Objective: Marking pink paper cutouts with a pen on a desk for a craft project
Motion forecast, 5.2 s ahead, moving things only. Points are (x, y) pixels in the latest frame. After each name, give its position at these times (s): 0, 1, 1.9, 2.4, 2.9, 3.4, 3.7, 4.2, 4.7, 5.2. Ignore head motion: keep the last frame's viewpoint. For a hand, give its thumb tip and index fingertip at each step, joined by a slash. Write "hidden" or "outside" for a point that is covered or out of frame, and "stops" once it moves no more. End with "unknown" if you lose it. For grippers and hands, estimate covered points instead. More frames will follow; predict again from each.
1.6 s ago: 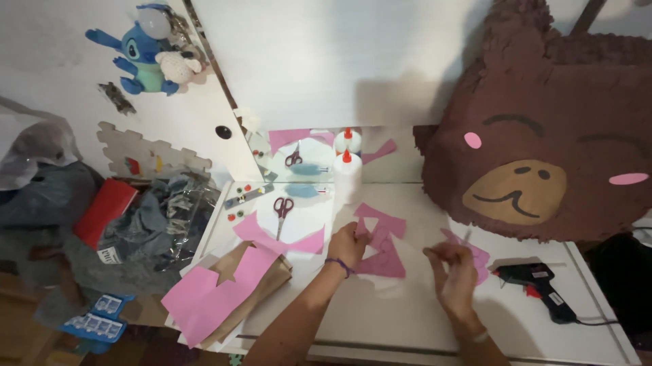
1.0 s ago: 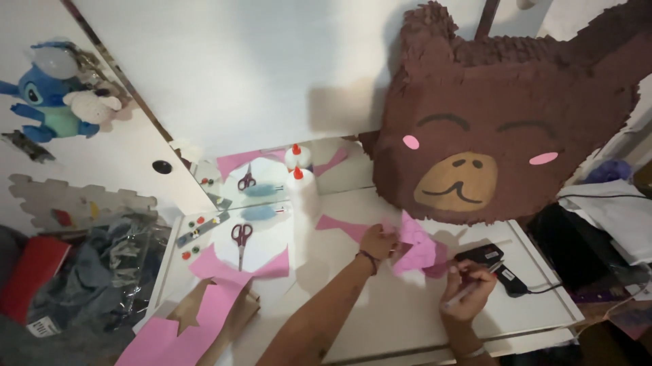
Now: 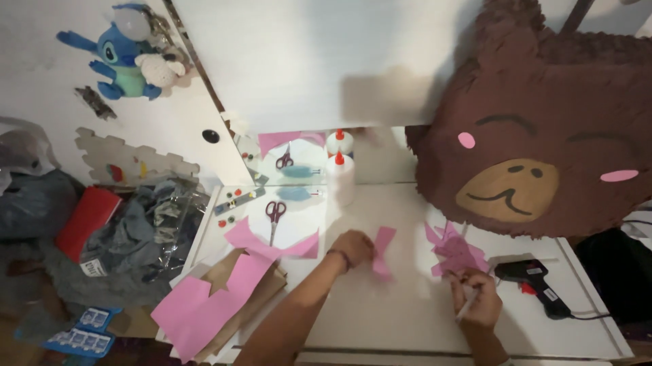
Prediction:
pen: (468, 304) (387, 241) (387, 231) (398, 238) (390, 247) (389, 246) (396, 237) (386, 247) (391, 238) (397, 242)
narrow pink paper strip: (382, 252) (367, 275) stops
left hand: (369, 254)/(373, 256) (360, 269)/(365, 270) (363, 266)/(369, 252) (364, 264)/(367, 251) (364, 267)/(369, 253) (363, 269)/(368, 253) (362, 267)/(366, 250) (366, 267)/(366, 255) stops
right hand: (452, 280)/(466, 281) (368, 250)/(380, 244) (392, 230)/(384, 220) (381, 235)/(384, 255) (388, 256)/(376, 254) (388, 250)/(378, 242) (383, 234)/(385, 253) (378, 255)/(376, 250) (388, 246)/(377, 235) (385, 239)/(380, 242)

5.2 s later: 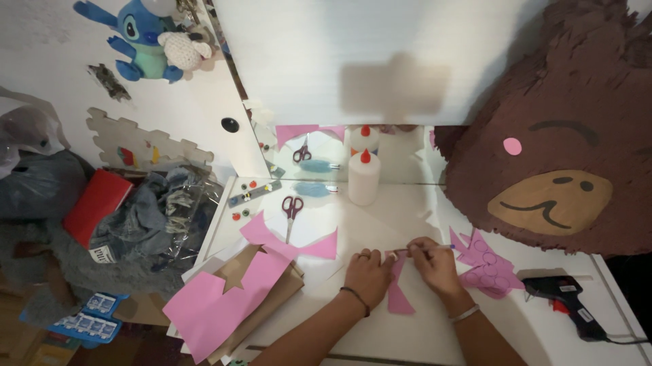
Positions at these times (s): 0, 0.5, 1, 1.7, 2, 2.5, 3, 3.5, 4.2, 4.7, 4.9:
pen: (426, 249) (425, 257) (421, 259) (418, 241) (412, 239) (407, 238) (401, 234) (414, 232) (413, 262) (428, 271) (416, 278)
left hand: (391, 272)/(392, 255) (388, 273)/(391, 257) (385, 280)/(391, 257) (400, 286)/(393, 256) (388, 297)/(396, 257) (397, 289)/(395, 254) (400, 286)/(391, 263) (398, 283)/(391, 254) (390, 256)/(385, 255) (399, 264)/(381, 249) (397, 262)/(379, 242)
right hand: (413, 245)/(406, 248) (412, 254)/(408, 256) (406, 259)/(404, 264) (408, 239)/(407, 250) (399, 238)/(401, 253) (395, 237)/(398, 249) (391, 239)/(395, 251) (403, 230)/(401, 243) (414, 265)/(397, 259) (417, 265)/(410, 252) (405, 273)/(398, 264)

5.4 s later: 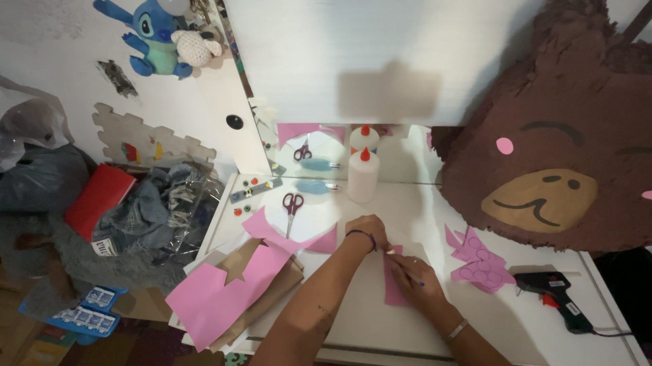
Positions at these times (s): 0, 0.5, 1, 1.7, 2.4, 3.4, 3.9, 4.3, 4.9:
pen: (405, 270) (408, 271) (412, 268) (406, 269) (405, 265) (400, 229) (384, 233) (379, 231) (383, 227)
left hand: (391, 251)/(381, 246) (393, 254)/(383, 246) (393, 256)/(381, 249) (393, 251)/(379, 241) (387, 248)/(380, 238) (406, 306)/(402, 274) (409, 306)/(412, 285) stops
right hand: (395, 266)/(390, 255) (398, 266)/(393, 257) (405, 264)/(397, 259) (396, 263)/(388, 259) (410, 268)/(391, 253) (392, 236)/(391, 245) (378, 243)/(383, 252) (375, 242)/(382, 249) (378, 237)/(382, 246)

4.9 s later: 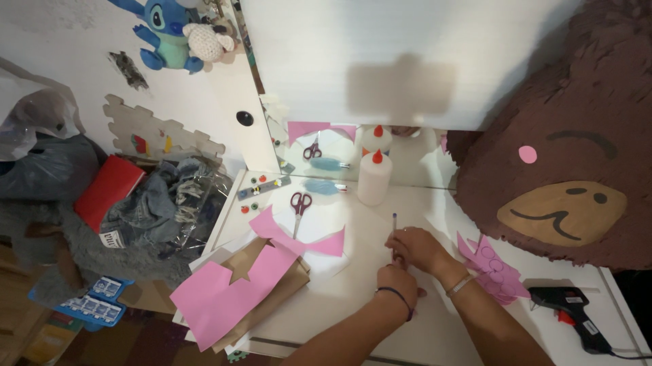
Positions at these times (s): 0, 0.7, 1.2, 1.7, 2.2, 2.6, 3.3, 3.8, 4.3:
pen: (394, 232) (410, 238) (417, 262) (419, 258) (411, 249) (418, 238) (411, 230) (406, 228) (415, 233)
left hand: (413, 311)/(425, 293) (414, 316)/(423, 293) (415, 314)/(421, 295) (426, 300)/(407, 265) (416, 318)/(428, 292) (414, 317)/(427, 295) stops
right hand: (388, 241)/(392, 251) (401, 239)/(395, 241) (409, 254)/(406, 251) (415, 252)/(408, 250) (416, 241)/(404, 238) (402, 240)/(400, 255) (399, 239)/(406, 252) (394, 240)/(398, 254) (403, 239)/(408, 252)

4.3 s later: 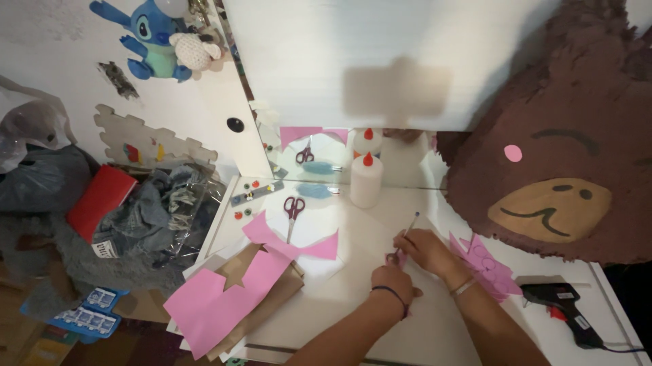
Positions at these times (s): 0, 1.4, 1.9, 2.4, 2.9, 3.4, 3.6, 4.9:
pen: (407, 232) (403, 252) (417, 264) (416, 266) (420, 270) (419, 269) (418, 268) (424, 245)
left hand: (405, 318)/(421, 292) (395, 284)/(378, 244) (387, 281)/(383, 252) (390, 284)/(396, 279) (392, 282)/(394, 273) (392, 281)/(393, 274) (391, 281)/(394, 274) (390, 280)/(398, 260)
right hand: (396, 238)/(401, 251) (392, 261)/(394, 246) (409, 243)/(401, 258) (392, 269)/(397, 265) (397, 264)/(399, 263) (393, 266)/(400, 260) (393, 267)/(401, 260) (403, 247)/(406, 262)

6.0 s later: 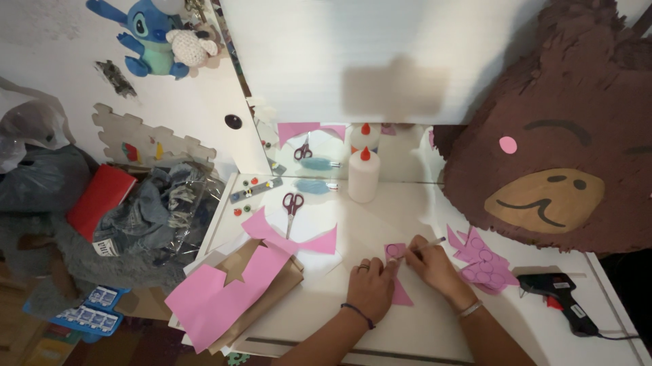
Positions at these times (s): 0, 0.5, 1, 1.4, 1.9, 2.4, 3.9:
pen: (422, 248) (422, 257) (422, 250) (414, 241) (396, 231) (390, 231) (423, 267)
left hand: (387, 277)/(392, 259) (391, 275)/(393, 261) (388, 278)/(394, 260) (386, 277)/(393, 257) (406, 285)/(393, 254) (408, 287)/(392, 262) (392, 271)/(392, 269)
right hand: (404, 250)/(408, 258) (404, 260)/(409, 267) (405, 253)/(409, 261) (397, 245)/(402, 254) (386, 244)/(393, 249) (383, 245)/(391, 251) (402, 269)/(411, 268)

